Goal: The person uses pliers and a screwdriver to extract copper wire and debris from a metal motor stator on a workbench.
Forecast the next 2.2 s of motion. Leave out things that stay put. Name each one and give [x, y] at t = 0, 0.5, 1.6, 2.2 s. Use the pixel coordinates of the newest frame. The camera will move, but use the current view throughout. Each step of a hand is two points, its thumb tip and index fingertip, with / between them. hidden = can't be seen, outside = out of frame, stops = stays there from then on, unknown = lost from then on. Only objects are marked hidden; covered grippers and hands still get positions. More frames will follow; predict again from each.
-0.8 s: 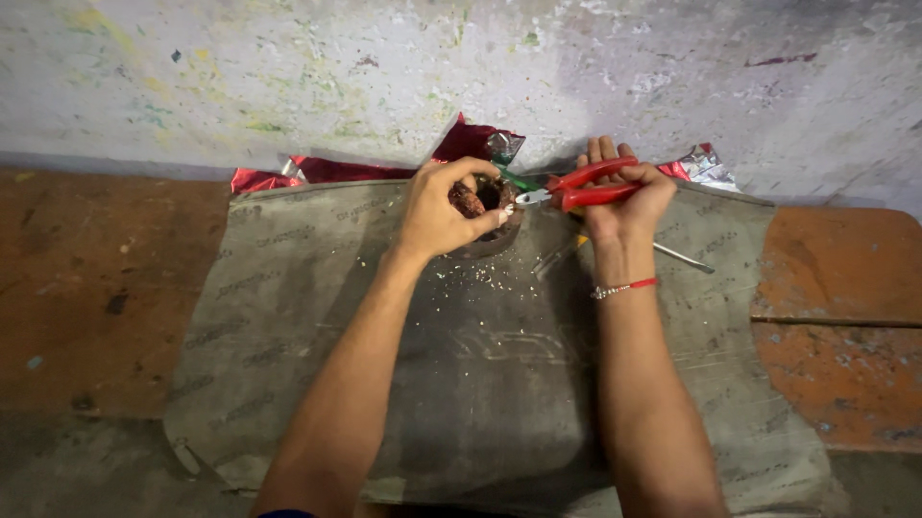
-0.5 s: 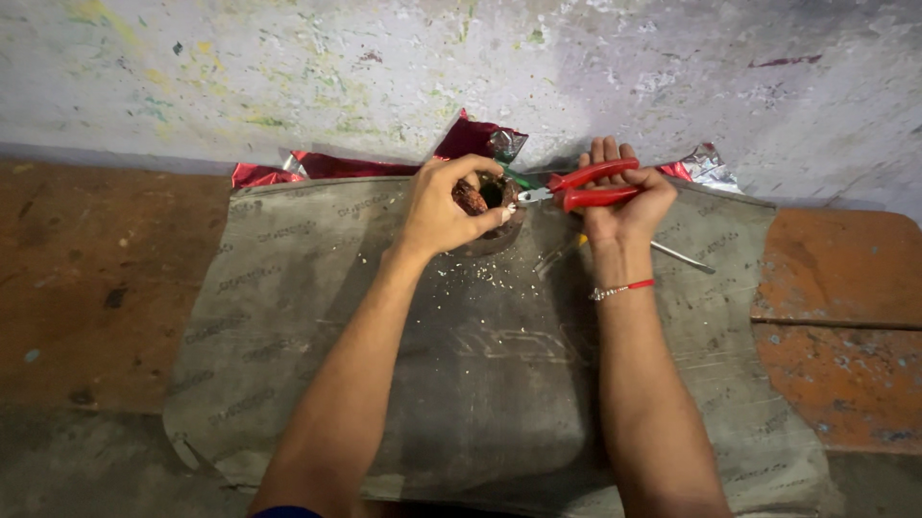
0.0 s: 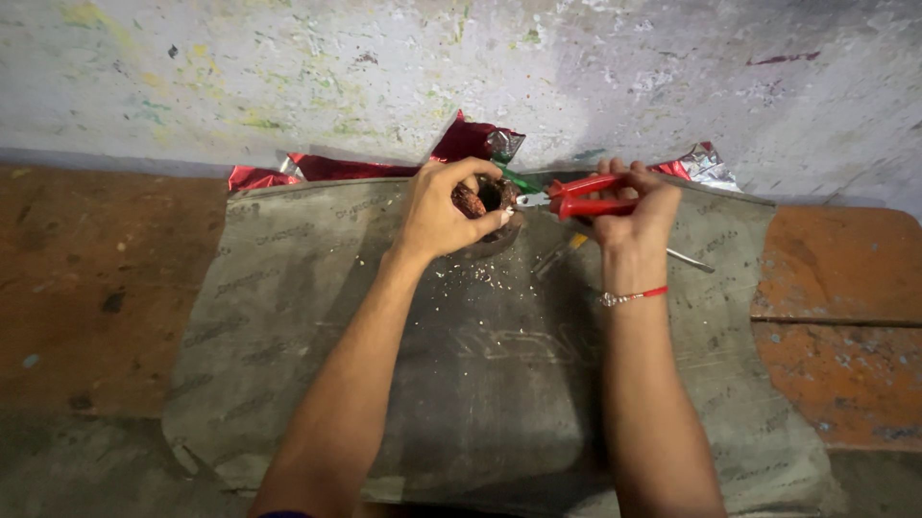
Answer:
right hand: [636, 171]/[635, 161] [678, 143]/[643, 171] [625, 171]/[622, 142] [652, 174]/[637, 174]

